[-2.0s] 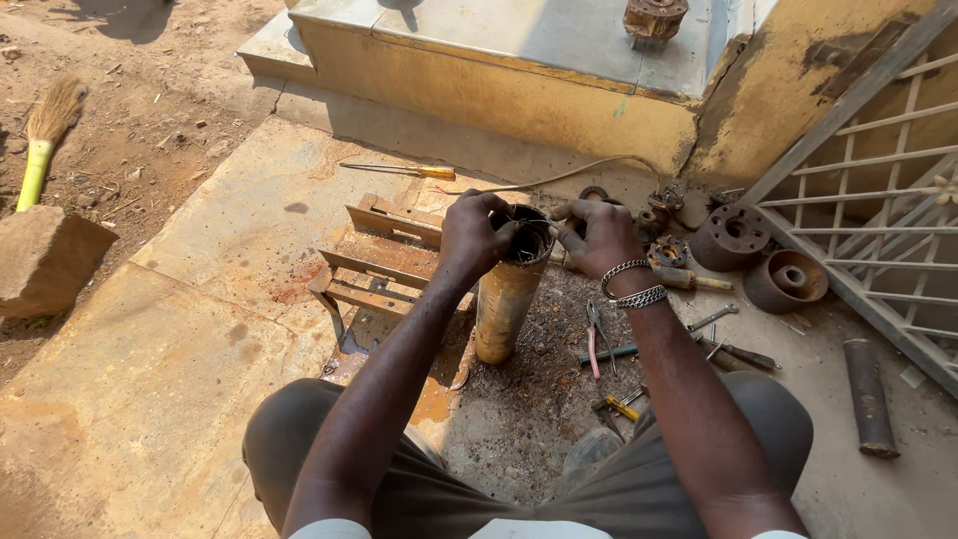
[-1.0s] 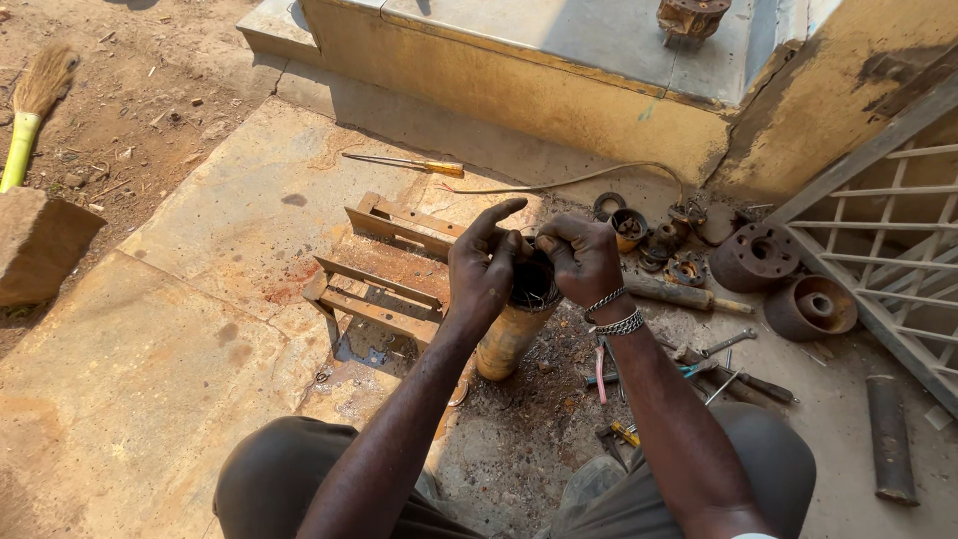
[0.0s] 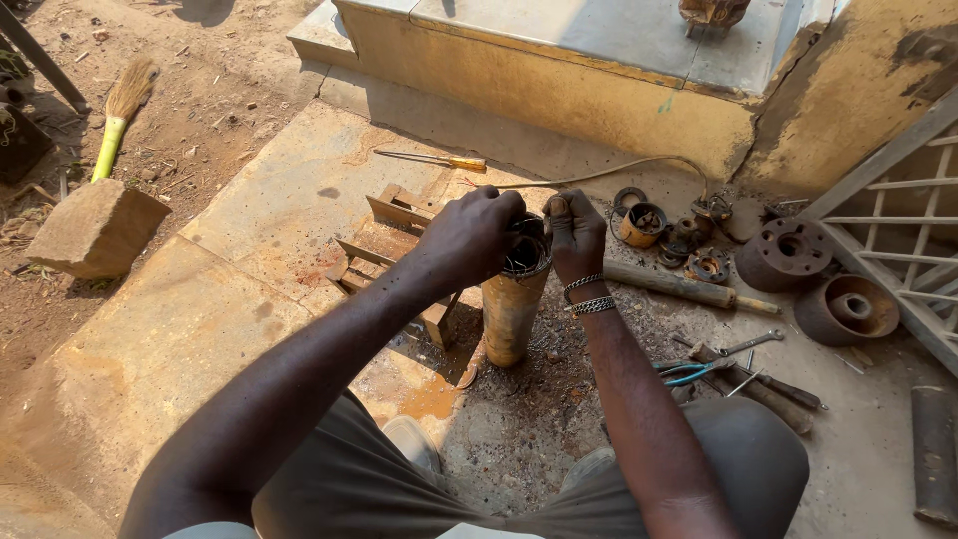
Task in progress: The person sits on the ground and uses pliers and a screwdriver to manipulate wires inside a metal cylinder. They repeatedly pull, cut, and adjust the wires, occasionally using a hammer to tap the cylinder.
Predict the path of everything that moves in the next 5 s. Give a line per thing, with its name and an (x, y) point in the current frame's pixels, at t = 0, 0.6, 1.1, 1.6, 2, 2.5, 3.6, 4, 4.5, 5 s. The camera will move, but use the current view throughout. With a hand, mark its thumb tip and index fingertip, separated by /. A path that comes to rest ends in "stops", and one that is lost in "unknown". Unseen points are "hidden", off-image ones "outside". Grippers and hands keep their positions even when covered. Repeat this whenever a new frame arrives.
rusty yellow metal cylinder: (512, 299) (515, 289) (521, 284) (511, 281) (498, 287) (491, 278) (518, 286) (510, 288) (504, 300) (519, 313)
left hand: (515, 234)/(511, 222) (511, 238)/(495, 252) (491, 264)/(477, 285) (497, 241)/(502, 220) (496, 262)/(528, 259) (514, 226)/(524, 212) (495, 235)/(492, 237) (504, 275)/(521, 269) (524, 232)/(522, 225) (536, 227)/(530, 228)
right hand: (555, 197)/(550, 211) (549, 192)/(547, 203) (580, 206)/(576, 210) (580, 219)/(568, 233) (572, 234)/(569, 237) (584, 235)/(591, 223) (584, 217)/(577, 226) (568, 240)/(571, 228) (538, 281)/(533, 262) (545, 256)/(541, 253)

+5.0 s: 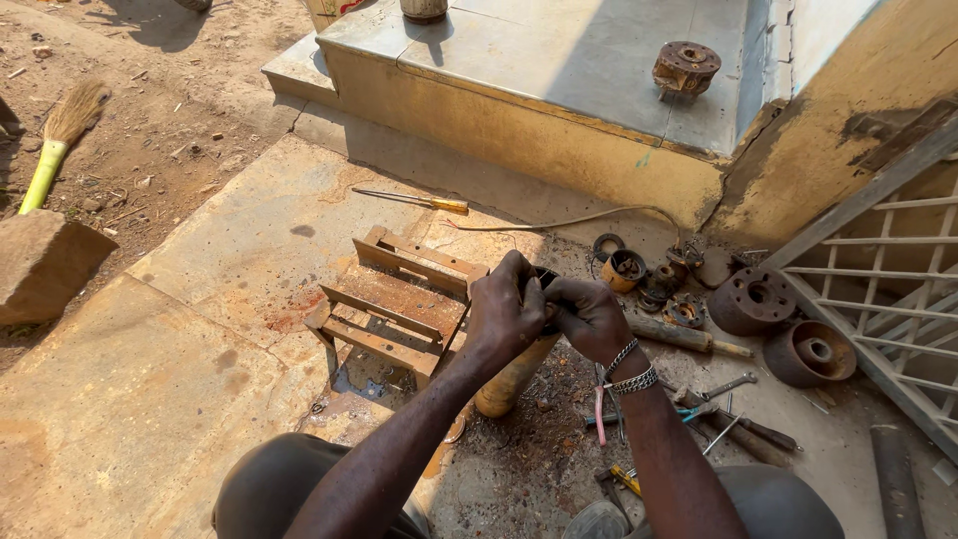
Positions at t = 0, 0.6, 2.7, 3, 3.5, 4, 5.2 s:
rusty yellow metal cylinder: (518, 367) (514, 353) (589, 289) (589, 289) (518, 339) (524, 324) (565, 287)
long dark-handled screwdriver: (748, 425) (748, 425) (767, 436) (777, 452) (863, 392) (749, 313) (799, 382)
right hand: (543, 306)/(539, 304) (540, 296)/(550, 295) (787, 481)/(797, 457) (775, 484)/(801, 470) (903, 458)/(905, 461) (828, 381)/(819, 338) (858, 480)/(861, 429)

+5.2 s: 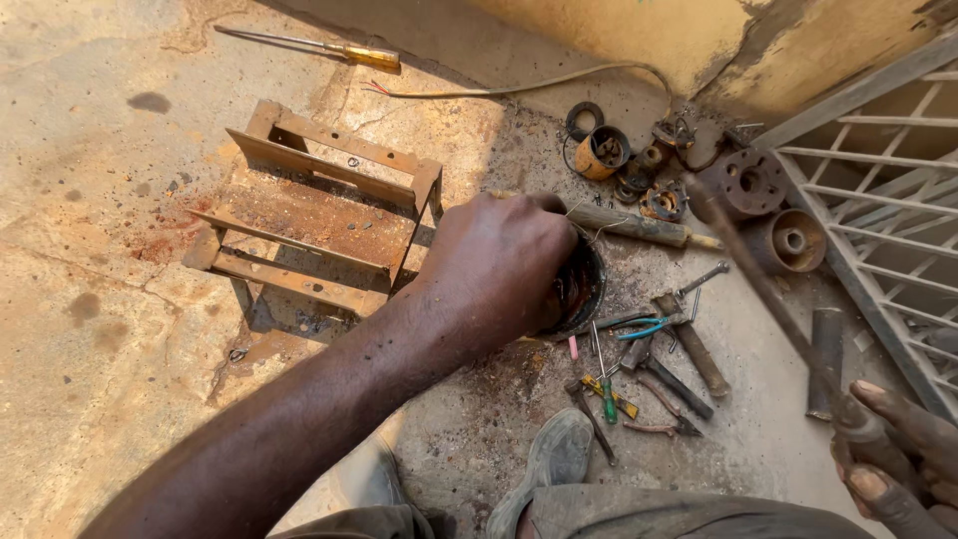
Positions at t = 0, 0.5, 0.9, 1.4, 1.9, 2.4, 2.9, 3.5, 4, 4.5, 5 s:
rusty yellow metal cylinder: (557, 292) (499, 330) (495, 335) (505, 338) (505, 335) (510, 334) (509, 340) (515, 372) (505, 363) (504, 363) (522, 348)
long dark-handled screwdriver: (801, 344) (749, 371) (750, 377) (742, 413) (703, 454) (660, 401) (606, 381) (573, 364) (564, 348) (570, 350) (591, 348)
left hand: (544, 291)/(541, 261) (534, 290)/(545, 252) (541, 297)/(549, 262) (535, 277)/(537, 256) (526, 269)/(525, 265) (537, 241)/(538, 239) (515, 233)/(517, 225) (540, 292)/(540, 224) (523, 343)/(544, 234) (555, 323)/(525, 282) (560, 329)/(525, 277)
right hand: (858, 461)/(864, 402) (901, 489)/(844, 387) (907, 490)/(818, 388) (916, 535)/(826, 423) outside/(761, 447) (742, 533)/(710, 428) (641, 473)/(638, 420) (575, 439)/(591, 404) (560, 406)/(571, 406) (589, 437)/(597, 424) (635, 436)/(638, 423)

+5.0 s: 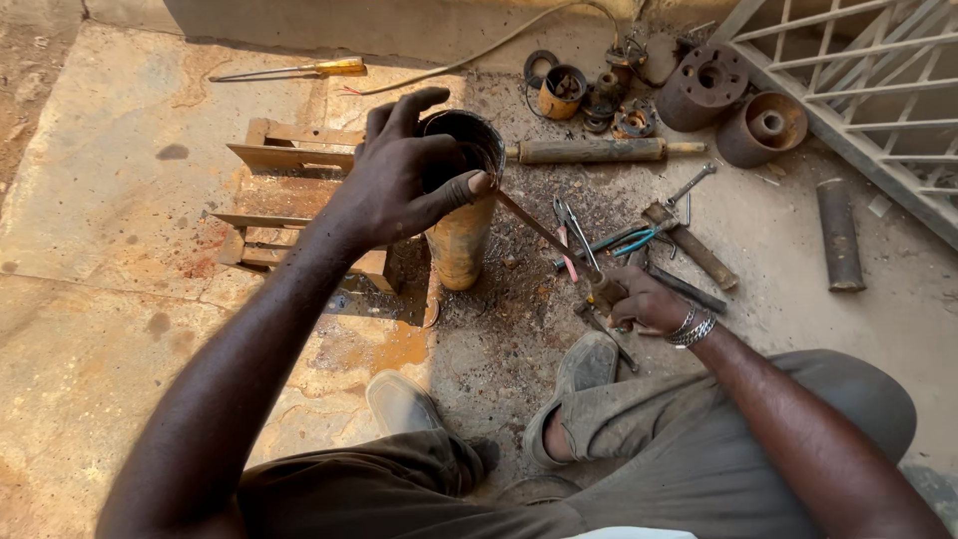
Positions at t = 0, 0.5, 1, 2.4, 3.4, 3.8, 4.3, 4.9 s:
rusty yellow metal cylinder: (461, 222) (461, 215) (459, 219) (460, 247) (462, 253) (464, 252) (459, 239) (467, 241)
pink-handled pliers: (564, 237) (564, 237) (564, 237) (523, 177) (539, 182) (524, 177) (532, 174) (511, 190)
long dark-handled screwdriver: (554, 243) (602, 313) (653, 307) stops
left hand: (481, 191)/(461, 171) (497, 196)/(461, 170) (487, 195)/(465, 171) (466, 124)/(465, 150) (496, 164)/(479, 160) (482, 149)/(462, 168) (470, 138)/(451, 155) (446, 125)/(442, 129)
right hand: (613, 316)/(615, 305) (649, 336)/(641, 332) (591, 290)/(606, 260) (586, 175)/(544, 110) (589, 190)/(593, 146) (552, 180)/(551, 132) (606, 185)/(593, 151) (560, 238)/(558, 180)

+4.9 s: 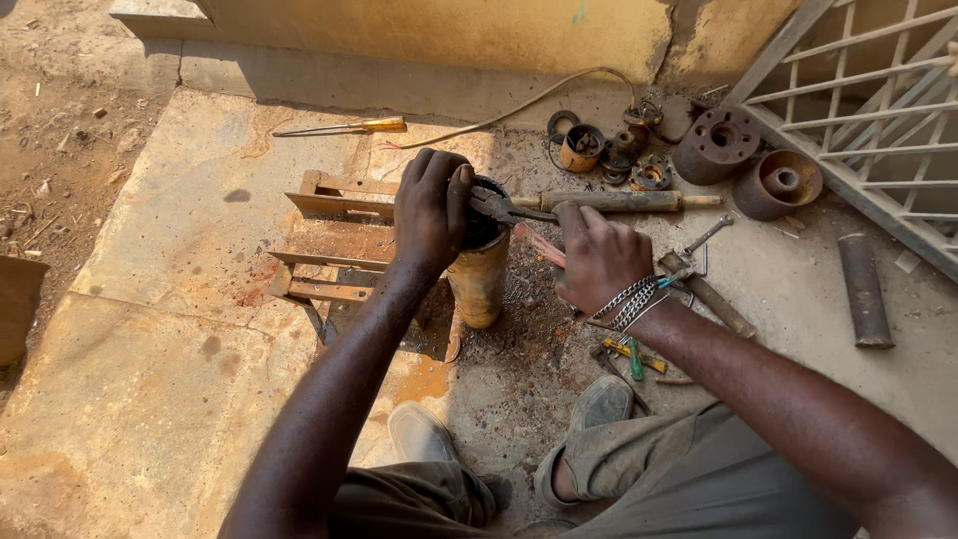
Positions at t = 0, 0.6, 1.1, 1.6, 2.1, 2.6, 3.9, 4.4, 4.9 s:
rusty yellow metal cylinder: (479, 266) (482, 286) (471, 272) (468, 268) (470, 269) (466, 279) (474, 273) (466, 276) (464, 276)
pink-handled pliers: (524, 225) (570, 220) (537, 278) (531, 275) (518, 279) (502, 269) (509, 278) (495, 286) (491, 276)
left hand: (466, 167)/(464, 169) (499, 177)/(477, 189) (484, 178)/(486, 201) (483, 181)/(485, 202) (480, 172)/(475, 205) (468, 168)/(474, 198) (487, 172)/(480, 207) (484, 176)/(470, 214) (474, 171)/(471, 204)
right hand: (568, 270)/(567, 217) (624, 260)/(595, 233) (598, 289)/(515, 287) (561, 295)/(525, 287) (522, 350)/(511, 312) (489, 343)/(487, 315) (523, 338)/(504, 300) (483, 366)/(480, 322) (485, 355)/(469, 306)

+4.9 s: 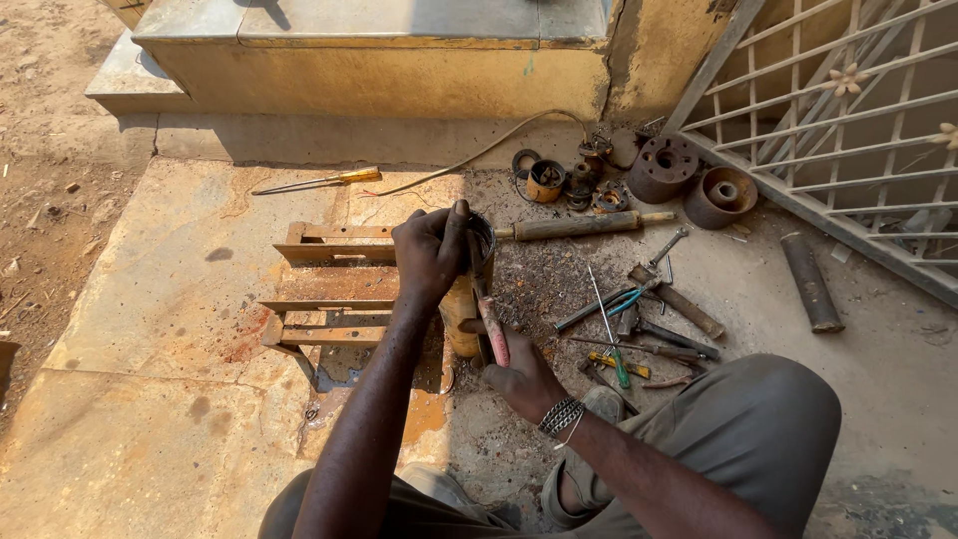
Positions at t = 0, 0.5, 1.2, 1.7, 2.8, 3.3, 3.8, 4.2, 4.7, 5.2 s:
pink-handled pliers: (485, 302) (518, 306) (606, 349) (622, 344) (614, 348) (614, 347) (591, 297) (526, 312) (539, 301) (511, 298)
left hand: (464, 205)/(462, 236) (474, 222)/(470, 218) (463, 276)/(471, 219) (466, 251)/(475, 222) (464, 262)/(472, 218) (470, 259)/(473, 221) (482, 226)/(461, 224) (484, 224)/(472, 227) (478, 265)/(474, 234) (479, 250)/(480, 217)
right hand: (491, 376)/(468, 333) (570, 340)/(485, 307) (598, 359)/(605, 355) (619, 371)/(623, 336) (608, 375)/(614, 356) (610, 374)/(617, 363) (585, 324)/(586, 327) (581, 353)/(503, 313) (605, 302)/(519, 308) (574, 289)/(491, 291)

